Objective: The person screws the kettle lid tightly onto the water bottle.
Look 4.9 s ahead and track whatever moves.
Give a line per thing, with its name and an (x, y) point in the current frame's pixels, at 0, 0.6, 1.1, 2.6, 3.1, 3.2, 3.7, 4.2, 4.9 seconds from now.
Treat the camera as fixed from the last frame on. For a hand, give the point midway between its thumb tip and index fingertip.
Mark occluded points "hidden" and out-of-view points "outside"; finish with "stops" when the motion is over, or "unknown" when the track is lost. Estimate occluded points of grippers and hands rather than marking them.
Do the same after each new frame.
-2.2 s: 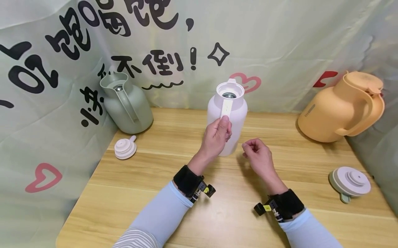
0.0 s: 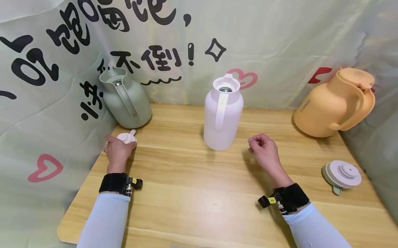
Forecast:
small white kettle lid: (126, 139) (155, 144) (188, 150) (220, 153) (227, 149) (229, 149) (247, 137) (262, 108) (241, 70)
left hand: (123, 138) (157, 145) (192, 153) (226, 157) (232, 152) (235, 151) (220, 136) (226, 115) (231, 119)
right hand: (254, 140) (253, 141) (247, 145) (231, 157) (232, 154) (233, 154) (252, 138) (270, 106) (248, 65)

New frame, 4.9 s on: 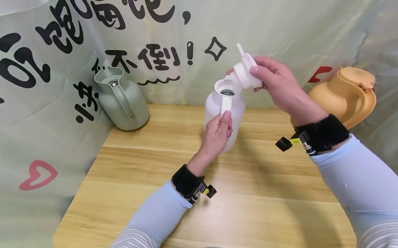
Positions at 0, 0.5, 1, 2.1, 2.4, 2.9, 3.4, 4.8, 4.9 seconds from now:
small white kettle lid: (248, 72) (228, 77) (225, 82) stops
right hand: (251, 65) (228, 73) (226, 78) (227, 78) (226, 77) (226, 80) stops

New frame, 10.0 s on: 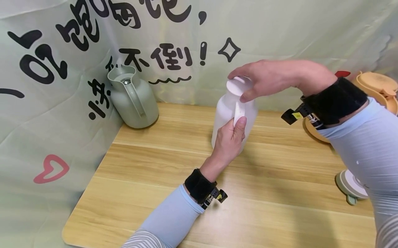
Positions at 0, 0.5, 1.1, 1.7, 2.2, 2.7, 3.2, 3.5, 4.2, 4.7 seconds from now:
white thermos kettle: (236, 119) (235, 120) (236, 119) (236, 118) (236, 119) (236, 119) (236, 119) (237, 121) (246, 124) (255, 126)
small white kettle lid: (240, 85) (239, 85) (240, 86) (239, 84) (238, 84) (241, 84) (244, 87) (245, 87) (258, 88) (269, 91)
left hand: (247, 126) (247, 126) (248, 127) (248, 125) (247, 125) (250, 126) (245, 136) (234, 148) (240, 185) (240, 186)
right hand: (238, 88) (236, 85) (239, 88) (242, 90) (239, 87) (240, 81) (258, 96) (242, 121) (261, 130) (280, 127)

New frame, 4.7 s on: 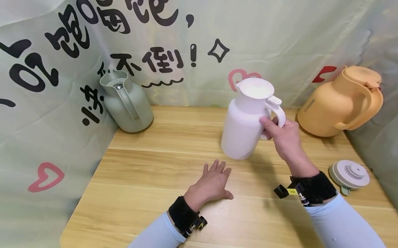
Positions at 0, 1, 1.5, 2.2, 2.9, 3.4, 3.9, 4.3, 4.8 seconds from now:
white thermos kettle: (246, 124) (286, 106) (291, 101) stops
small white kettle lid: (256, 89) (306, 68) (312, 65) stops
right hand: (270, 124) (308, 96) (313, 91) unknown

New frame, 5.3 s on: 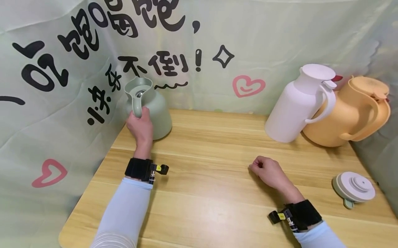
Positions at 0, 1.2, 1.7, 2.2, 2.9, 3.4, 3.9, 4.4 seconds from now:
green thermos kettle: (150, 112) (206, 129) (219, 134) stops
green and white kettle lid: (354, 188) (354, 188) (354, 188) (354, 188) (354, 188) (354, 188) (353, 181) (345, 175)
left hand: (146, 113) (197, 134) (210, 139) (210, 141) (208, 144) stops
right hand: (256, 167) (256, 167) (256, 167) (256, 167) (271, 162) (331, 158) (360, 175) (352, 174)

